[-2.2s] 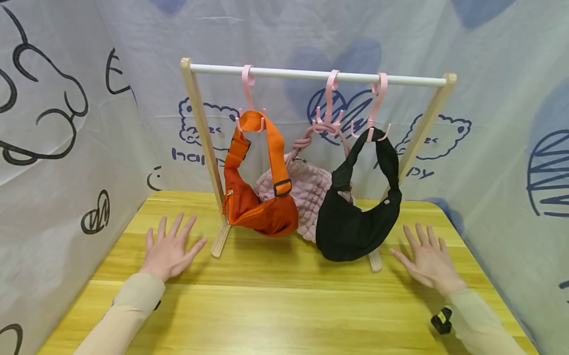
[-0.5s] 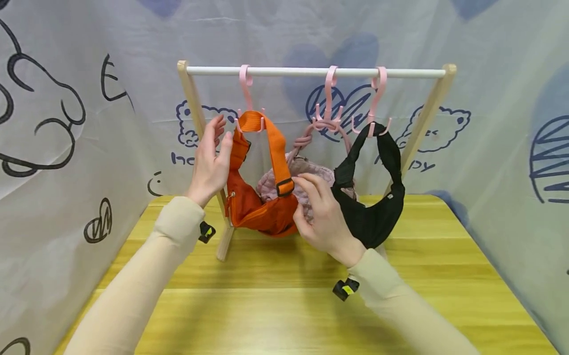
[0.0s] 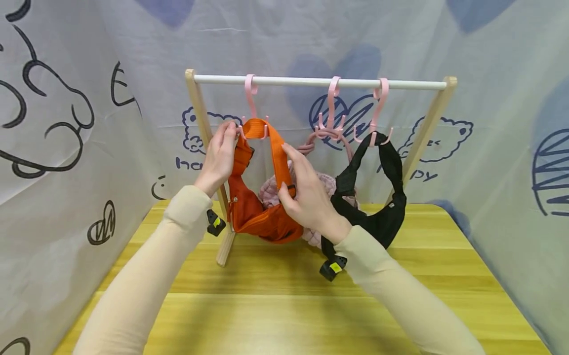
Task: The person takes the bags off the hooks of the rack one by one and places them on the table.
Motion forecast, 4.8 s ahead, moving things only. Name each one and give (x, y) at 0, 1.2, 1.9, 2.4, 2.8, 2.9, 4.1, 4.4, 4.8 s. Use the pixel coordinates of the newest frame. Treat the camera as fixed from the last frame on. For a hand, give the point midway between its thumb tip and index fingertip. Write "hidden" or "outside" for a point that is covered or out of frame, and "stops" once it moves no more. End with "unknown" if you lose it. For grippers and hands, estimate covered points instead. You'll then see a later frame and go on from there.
orange waist bag: (266, 221) (270, 230) (267, 236) (265, 236) (263, 233) (263, 232) (262, 236) (267, 239) (267, 237)
pink multi-prong hook: (252, 106) (254, 109) (259, 108) (261, 107) stops
left hand: (239, 130) (251, 135) (257, 132) (256, 133) (253, 134) (253, 135) (252, 136) (252, 140) (256, 139)
right hand: (281, 165) (268, 130) stops

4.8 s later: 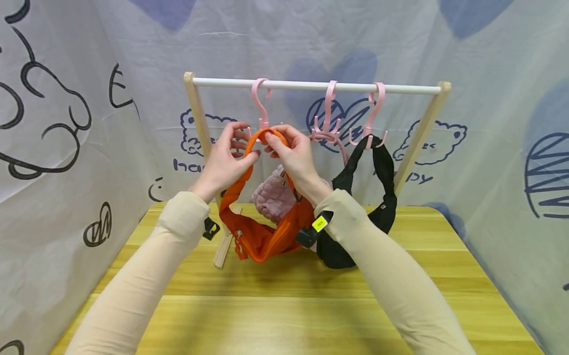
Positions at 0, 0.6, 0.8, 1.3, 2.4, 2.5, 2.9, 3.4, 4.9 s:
orange waist bag: (265, 239) (266, 240) (266, 240) (270, 238) (268, 234) (268, 234) (268, 238) (269, 242) (266, 271)
left hand: (254, 141) (255, 134) (254, 134) (254, 133) (251, 134) (252, 133) (255, 135) (255, 140) (238, 229)
right hand: (266, 136) (264, 134) (264, 134) (264, 134) (265, 132) (265, 132) (267, 136) (268, 144) (268, 175)

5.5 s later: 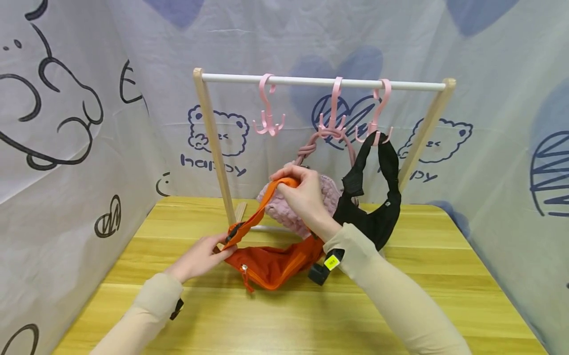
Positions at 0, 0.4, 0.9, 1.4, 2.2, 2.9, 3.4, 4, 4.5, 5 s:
orange waist bag: (271, 265) (269, 264) (261, 274) (256, 268) (245, 260) (235, 251) (232, 246) (236, 252) stops
left hand: (239, 242) (230, 244) (218, 241) (214, 223) (208, 204) (196, 194) (190, 190) (189, 203) (188, 208) (186, 210)
right hand: (275, 181) (275, 191) (279, 200) (279, 215) (264, 233) (260, 251) (265, 246) (274, 242) stops

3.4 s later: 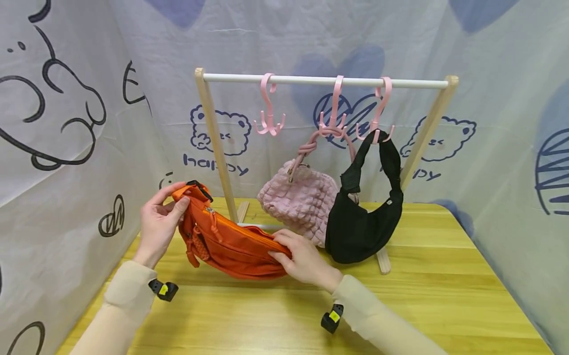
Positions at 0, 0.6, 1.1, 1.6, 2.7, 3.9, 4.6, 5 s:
orange waist bag: (234, 246) (238, 252) (237, 255) (237, 251) (232, 262) (218, 258) (215, 268) (218, 273)
left hand: (192, 190) (191, 202) (190, 207) (188, 209) (183, 217) (156, 215) (162, 234) (165, 239)
right hand: (267, 245) (276, 241) (277, 237) (277, 238) (275, 243) (266, 246) (262, 252) (267, 254)

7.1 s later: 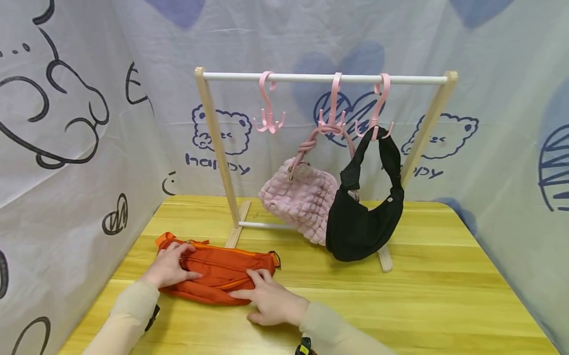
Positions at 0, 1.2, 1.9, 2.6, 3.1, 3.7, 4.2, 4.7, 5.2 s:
orange waist bag: (216, 273) (208, 271) stops
pink quilted handbag: (300, 198) (300, 198) (300, 198) (304, 199) (302, 202) (293, 209) (294, 212) (306, 218) (308, 218)
black shoulder bag: (361, 226) (361, 226) (361, 226) (361, 226) (363, 222) (355, 213) (352, 199) (367, 206) (368, 205)
pink multi-prong hook: (333, 105) (333, 105) (333, 105) (333, 105) (333, 105) (315, 105) (306, 105) stops
pink multi-prong hook: (379, 106) (379, 106) (379, 106) (379, 106) (377, 108) (372, 108) stops
left hand: (202, 259) (195, 250) (249, 197) (276, 179) (280, 186) (267, 197) (263, 201) (273, 201) (277, 200)
right hand: (238, 299) (234, 284) (276, 229) (339, 200) (336, 203) (327, 202) (348, 201) (381, 200) (381, 197)

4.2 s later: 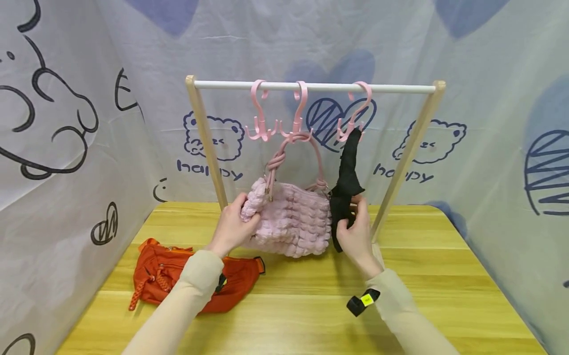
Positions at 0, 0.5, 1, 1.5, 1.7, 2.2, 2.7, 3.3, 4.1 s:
pink quilted handbag: (288, 218) (300, 223) (302, 224) (303, 224) (303, 224) (303, 225) (302, 225) (298, 223) (300, 221)
black shoulder bag: (345, 205) (360, 213) (360, 215) (365, 209) stops
left hand: (256, 207) (267, 207) (271, 206) (272, 206) (272, 206) (273, 205) (274, 205) (279, 194) (297, 150)
right hand: (341, 207) (373, 205) (373, 202) (358, 191) (343, 184) (318, 160) (313, 142) stops

